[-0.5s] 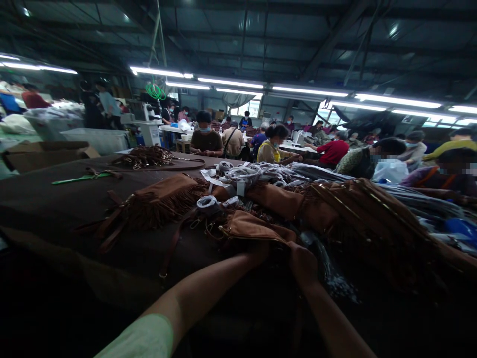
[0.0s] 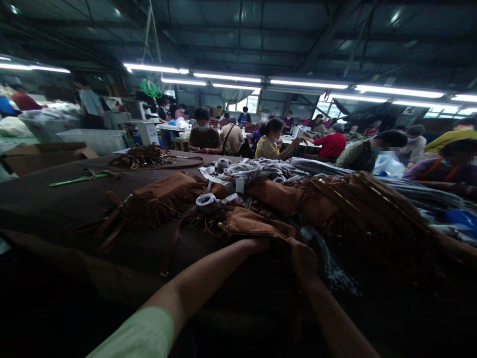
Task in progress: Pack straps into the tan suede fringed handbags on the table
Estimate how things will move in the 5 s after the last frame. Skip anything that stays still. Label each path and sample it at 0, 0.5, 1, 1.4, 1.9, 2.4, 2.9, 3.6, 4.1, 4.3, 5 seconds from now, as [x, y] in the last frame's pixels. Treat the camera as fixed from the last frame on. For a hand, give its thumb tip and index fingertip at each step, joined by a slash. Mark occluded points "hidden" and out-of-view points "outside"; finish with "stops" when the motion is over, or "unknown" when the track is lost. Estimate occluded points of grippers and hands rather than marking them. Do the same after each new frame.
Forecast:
right hand: [289, 244]/[286, 247] [291, 243]/[286, 240] [284, 254]/[278, 242] [331, 252]/[330, 253] [335, 253]/[335, 254] [310, 223]/[311, 228] [322, 217]/[321, 216] [338, 216]/[338, 215] [297, 236]/[296, 237] [278, 259]/[276, 264] [279, 260]/[276, 254]

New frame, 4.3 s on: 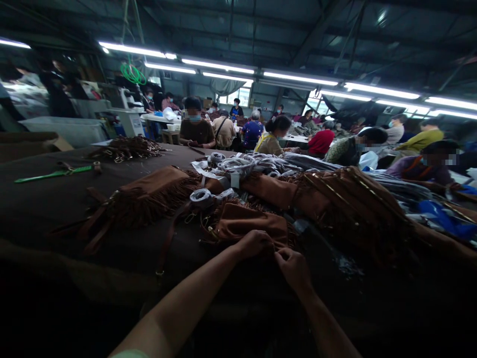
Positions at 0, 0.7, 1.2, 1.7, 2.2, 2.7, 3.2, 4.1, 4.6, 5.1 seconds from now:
coiled white-wrapped strap: [200, 197] [200, 197] [200, 197] [200, 197] [206, 171] [230, 220] [227, 218] [234, 220] stops
left hand: [273, 245]/[275, 246] [275, 245]/[274, 245] [272, 235]/[271, 236] [236, 205]/[236, 203] [214, 181]/[209, 180] [248, 227]/[240, 223] [262, 219]/[264, 217] [272, 230]/[268, 232] [272, 221]/[271, 222] [281, 226]/[276, 224]
right hand: [276, 251]/[274, 256] [277, 252]/[273, 247] [274, 240]/[272, 239] [269, 235]/[268, 236] [269, 235]/[268, 236] [271, 236]/[269, 237] [270, 238]/[268, 242] [271, 234]/[267, 236] [280, 234]/[281, 228] [287, 225]/[288, 223]

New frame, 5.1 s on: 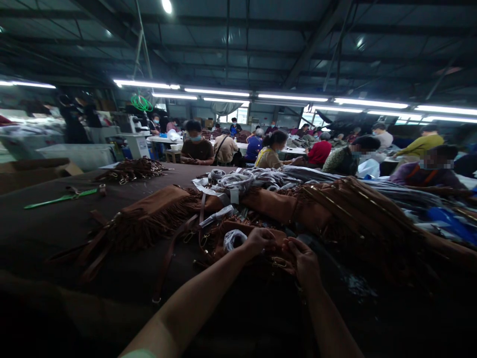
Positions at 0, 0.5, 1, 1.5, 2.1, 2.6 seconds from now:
tan suede fringed handbag: [255, 242] [252, 240] [253, 240] [253, 241] [254, 244] [245, 250]
coiled white-wrapped strap: [235, 241] [234, 241] [234, 241] [234, 241] [236, 244] [258, 244]
left hand: [281, 243]/[276, 241] [280, 253]/[274, 243] [279, 254]/[274, 245] [276, 257]/[270, 247] [235, 239]/[240, 234] [245, 240]/[244, 236]
right hand: [287, 242]/[288, 239] [278, 249]/[276, 245] [277, 250]/[274, 247] [274, 254]/[272, 250] [269, 257]/[267, 246] [266, 260]/[261, 248]

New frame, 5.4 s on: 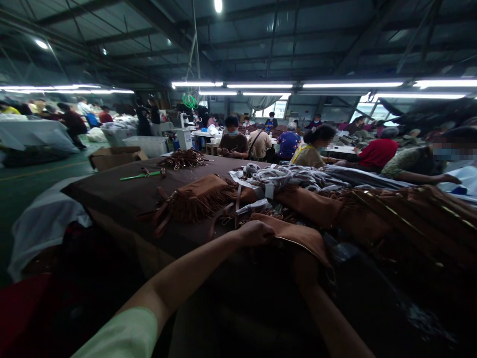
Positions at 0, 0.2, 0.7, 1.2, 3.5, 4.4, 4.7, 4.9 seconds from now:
tan suede fringed handbag: [291, 240] [288, 240] [288, 243] [284, 243] [217, 199] [201, 195] stops
tan suede fringed handbag: hidden hidden hidden hidden hidden [259, 238] [260, 241] [269, 241]
left hand: [270, 241]/[275, 237] [252, 232]/[255, 230] [250, 243]/[257, 237] [234, 236]/[240, 228] [230, 179]/[226, 186] [282, 253]/[289, 268] [295, 269]/[291, 279] [272, 254]/[267, 265]
right hand: [291, 249]/[285, 252] [273, 254]/[276, 260] [276, 256]/[280, 266] [272, 256]/[275, 274] [267, 254]/[267, 230] [290, 255]/[287, 250] [293, 255]/[291, 255] [305, 253]/[302, 256]

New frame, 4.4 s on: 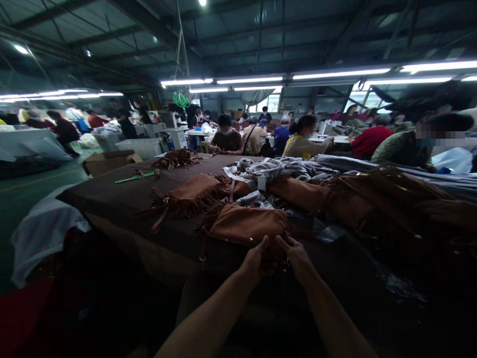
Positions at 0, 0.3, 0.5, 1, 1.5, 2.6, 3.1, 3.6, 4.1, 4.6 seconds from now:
tan suede fringed handbag: [248, 226] [250, 229] [258, 228] [261, 225] [265, 225] [258, 221] [258, 221] [258, 222] [257, 222] [261, 225]
left hand: [269, 238]/[276, 251] [281, 251]/[279, 260] [260, 239]/[256, 250] [223, 226]/[225, 235] [272, 233]/[272, 234] unknown
right hand: [276, 238]/[275, 235] [280, 238]/[279, 240] [292, 237]/[290, 240] [293, 236]/[296, 243] [298, 237]/[299, 242] [289, 230]/[287, 228] [291, 232]/[287, 229] [289, 229]/[286, 224] [284, 236]/[278, 233] [361, 236]/[363, 238]

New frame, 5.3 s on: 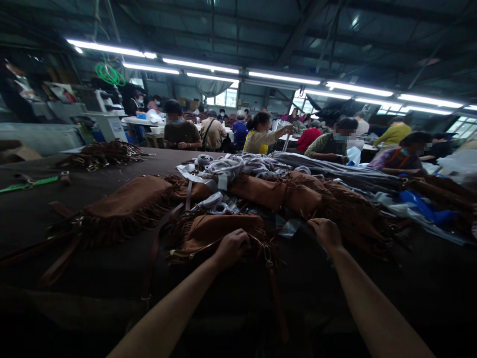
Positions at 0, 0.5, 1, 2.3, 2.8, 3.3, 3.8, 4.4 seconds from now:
coiled white-wrapped strap: hidden hidden [209, 201] [209, 201] [209, 201] [210, 201] [208, 196] [201, 231]
left hand: [248, 247]/[249, 246] [248, 247]/[249, 246] [247, 245]/[250, 243] [241, 231]/[242, 231] [212, 202]/[216, 202] [202, 206]/[209, 207] [216, 207]/[214, 199] [245, 229]/[244, 226]
right hand: [309, 222]/[308, 223] [303, 204]/[303, 204] [258, 241]/[256, 244] [245, 236]/[245, 233] [241, 232]/[241, 231] [240, 236]/[239, 235] [244, 234]/[243, 233] [248, 236]/[247, 235]

